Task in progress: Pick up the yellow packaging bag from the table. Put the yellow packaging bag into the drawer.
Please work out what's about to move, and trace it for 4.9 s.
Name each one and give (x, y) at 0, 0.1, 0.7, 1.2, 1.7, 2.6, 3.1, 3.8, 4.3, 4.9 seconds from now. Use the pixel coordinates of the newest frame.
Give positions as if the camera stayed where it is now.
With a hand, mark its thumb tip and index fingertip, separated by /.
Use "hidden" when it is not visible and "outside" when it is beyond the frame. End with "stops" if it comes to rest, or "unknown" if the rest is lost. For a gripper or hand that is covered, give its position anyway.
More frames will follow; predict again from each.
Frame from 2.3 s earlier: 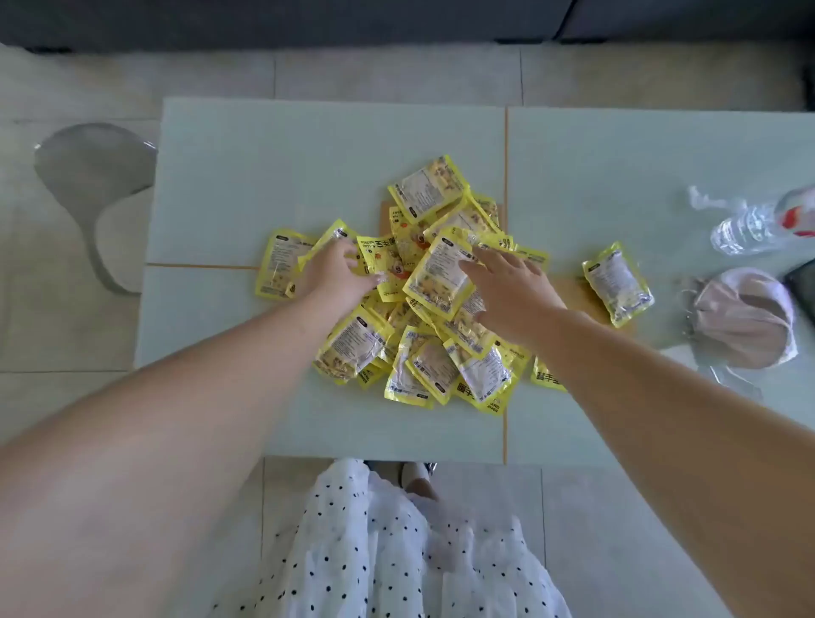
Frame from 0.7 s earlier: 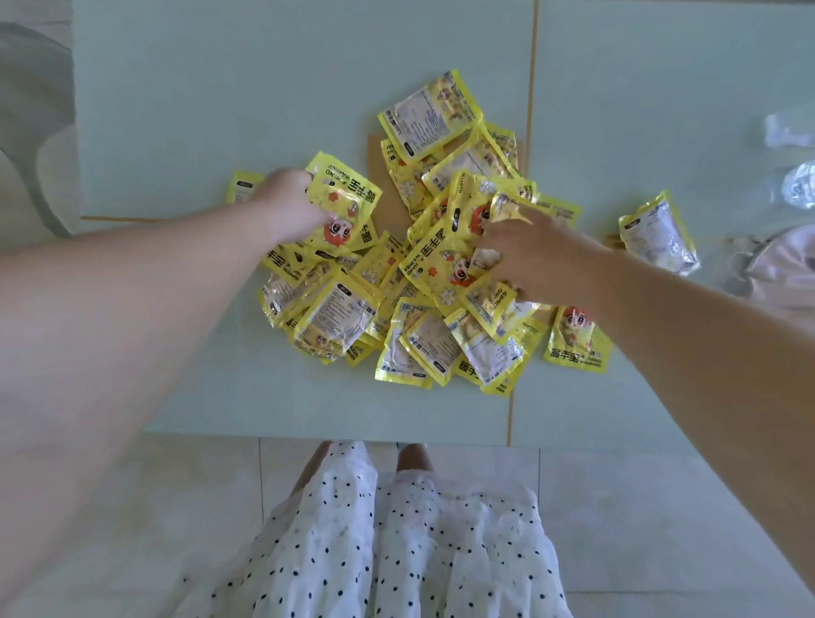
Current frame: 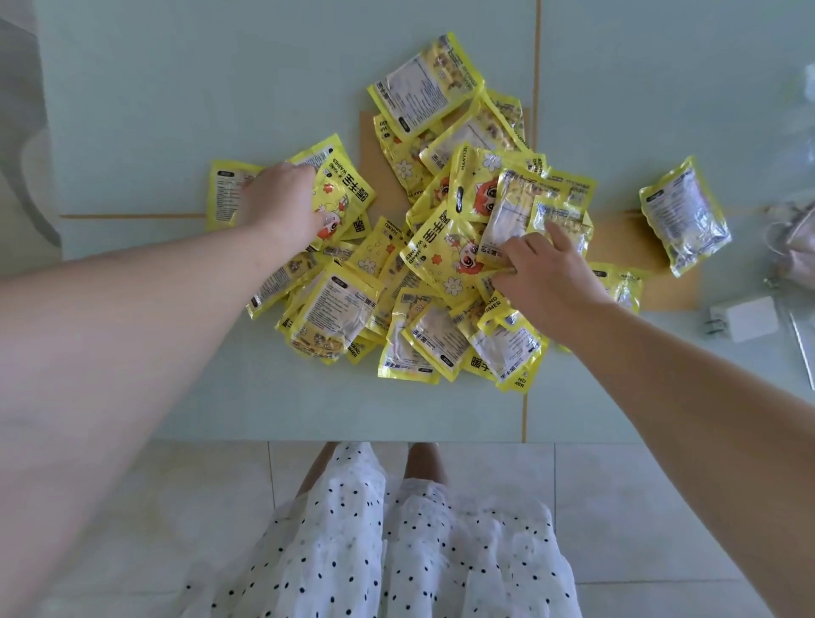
bunch of yellow hand-warmer packets: (331, 191) (328, 190) (404, 268) (432, 273) (422, 259) (461, 356) outside outside outside outside
bunch of yellow hand-warmer packets: (550, 236) (552, 235) (617, 254) (558, 250) (543, 250) (613, 467) outside outside outside outside
left hand: (327, 207)/(300, 182) (326, 204)/(298, 175) (422, 262)/(374, 276) (451, 257)/(399, 284) (439, 256)/(397, 277) (480, 373)/(426, 323) outside outside outside outside
right hand: (545, 304)/(525, 294) (550, 297)/(524, 286) (589, 240)/(604, 250) (559, 234)/(564, 244) (537, 240)/(565, 246) (617, 458)/(627, 436) outside outside outside outside

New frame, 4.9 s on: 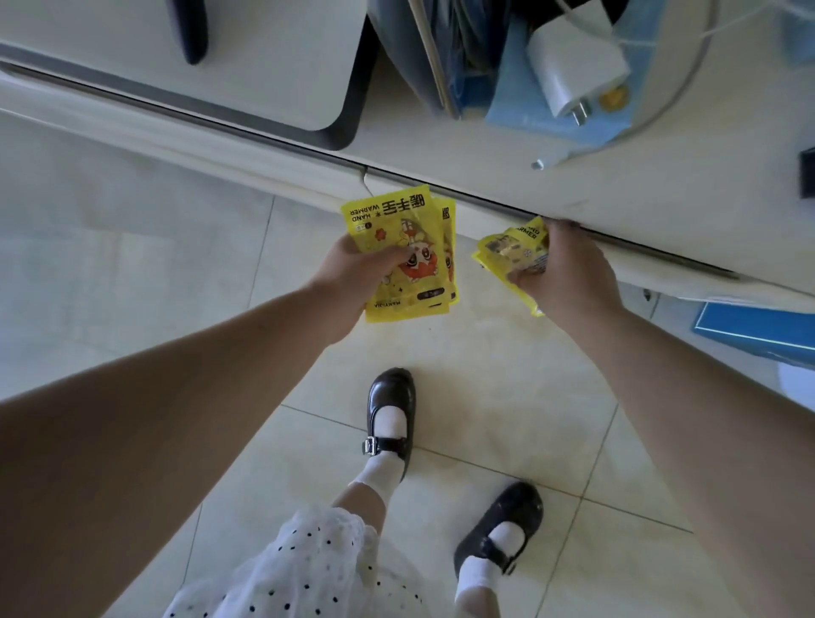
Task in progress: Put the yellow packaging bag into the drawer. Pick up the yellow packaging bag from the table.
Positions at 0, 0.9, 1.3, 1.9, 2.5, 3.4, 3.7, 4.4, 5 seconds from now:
bunch of yellow hand-warmer packets: (402, 252) (433, 260) (428, 283) (415, 308) (436, 240) (437, 240) (423, 239) (423, 248) (423, 248)
bunch of yellow hand-warmer packets: (514, 259) (547, 337) (550, 363) (525, 375) (517, 295) (519, 296) (517, 290) (515, 299) (515, 299)
wooden drawer with white front: (573, 255) (578, 310) (572, 340) (565, 366) (531, 350) stops
left hand: (413, 251)/(413, 240) (444, 264)/(445, 253) (448, 296)/(442, 276) (428, 319)/(430, 308) (454, 251)/(429, 221) (487, 303)/(509, 259) (478, 306)/(490, 251) (483, 308)/(501, 263) (378, 595)/(359, 533)
right hand: (511, 268)/(538, 232) (523, 315)/(529, 297) (539, 320)/(535, 325) (518, 334)/(514, 341) (503, 266)/(514, 263) (530, 278)/(531, 272) (533, 269)/(560, 255) (543, 291)/(585, 261) (479, 609)/(493, 526)

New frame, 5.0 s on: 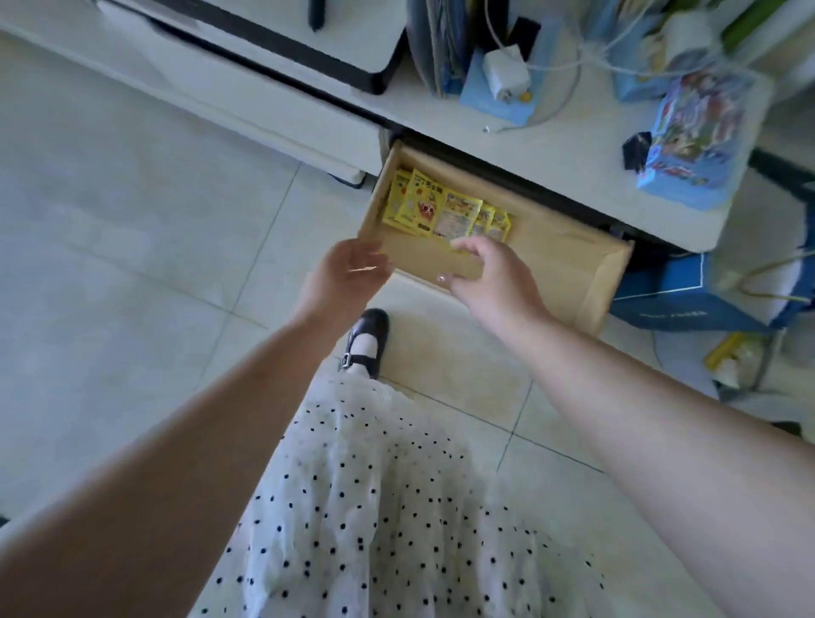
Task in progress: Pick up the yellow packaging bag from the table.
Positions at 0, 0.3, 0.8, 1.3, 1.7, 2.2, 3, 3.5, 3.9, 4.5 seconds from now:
left hand: (391, 262)/(382, 245) (205, 455)/(196, 421) outside outside outside outside outside outside outside outside
right hand: (439, 270)/(449, 241) (290, 420)/(297, 363) outside outside outside outside outside outside outside outside

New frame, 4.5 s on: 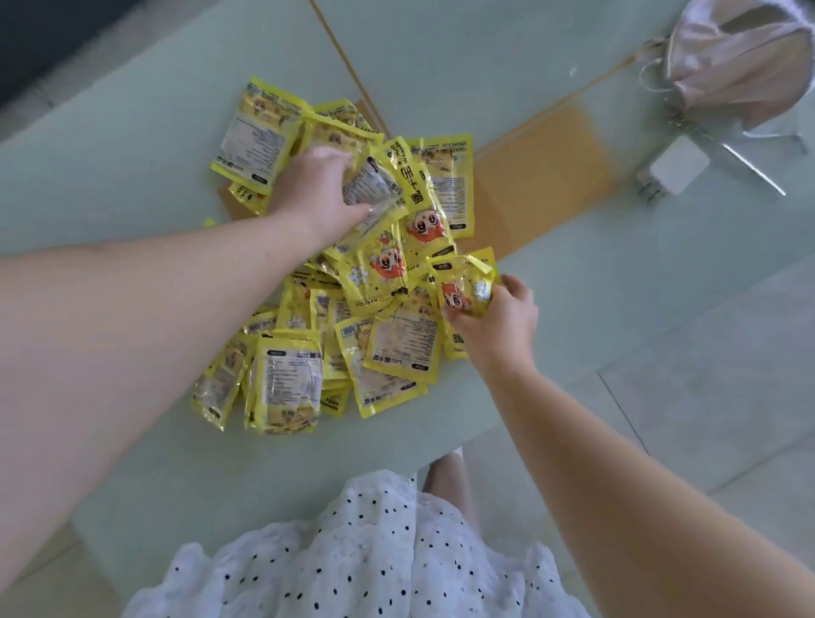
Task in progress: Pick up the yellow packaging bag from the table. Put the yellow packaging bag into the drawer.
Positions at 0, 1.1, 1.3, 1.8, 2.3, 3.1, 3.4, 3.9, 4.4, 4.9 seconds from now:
bunch of yellow hand-warmer packets: (372, 198) (513, 379) (605, 500) outside outside outside outside outside outside outside
bunch of yellow hand-warmer packets: (465, 293) (630, 470) outside outside outside outside outside outside outside outside
left hand: (382, 200)/(347, 154) (517, 363)/(499, 349) (613, 497)/(603, 465) outside outside outside outside outside outside outside
right hand: (446, 304)/(471, 301) (605, 445)/(611, 423) (680, 590)/(696, 585) outside outside outside outside outside outside outside

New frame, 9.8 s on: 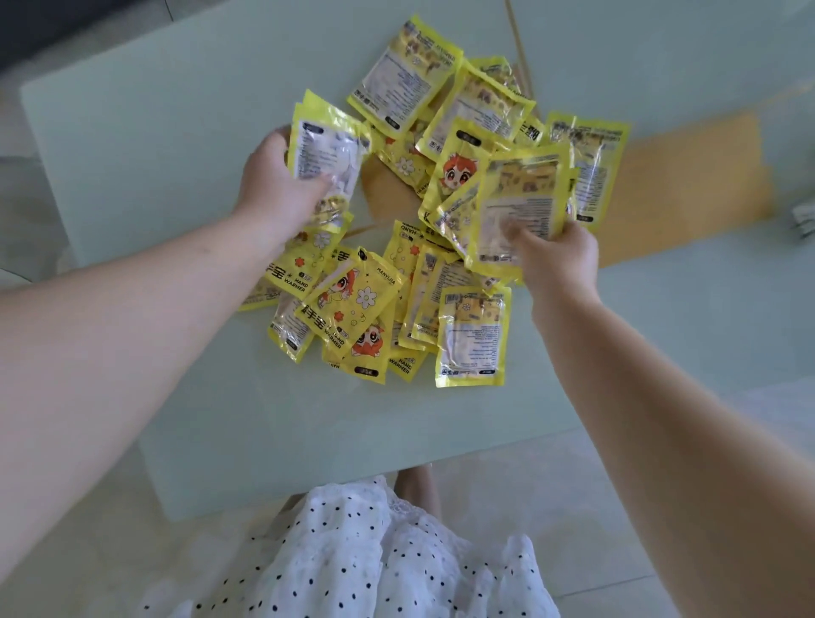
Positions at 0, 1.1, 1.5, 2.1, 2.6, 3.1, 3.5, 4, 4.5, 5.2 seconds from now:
bunch of yellow hand-warmer packets: (329, 159) (428, 177) (364, 150) (427, 473) outside outside outside outside outside outside
bunch of yellow hand-warmer packets: (520, 210) (520, 192) (545, 209) (547, 581) outside outside outside outside outside outside
left hand: (332, 175)/(311, 138) (435, 176)/(422, 162) (368, 148)/(348, 136) (434, 478)/(436, 454) outside outside outside outside outside outside
right hand: (506, 217)/(517, 217) (512, 194)/(524, 202) (521, 215)/(547, 201) (535, 585)/(550, 581) outside outside outside outside outside outside

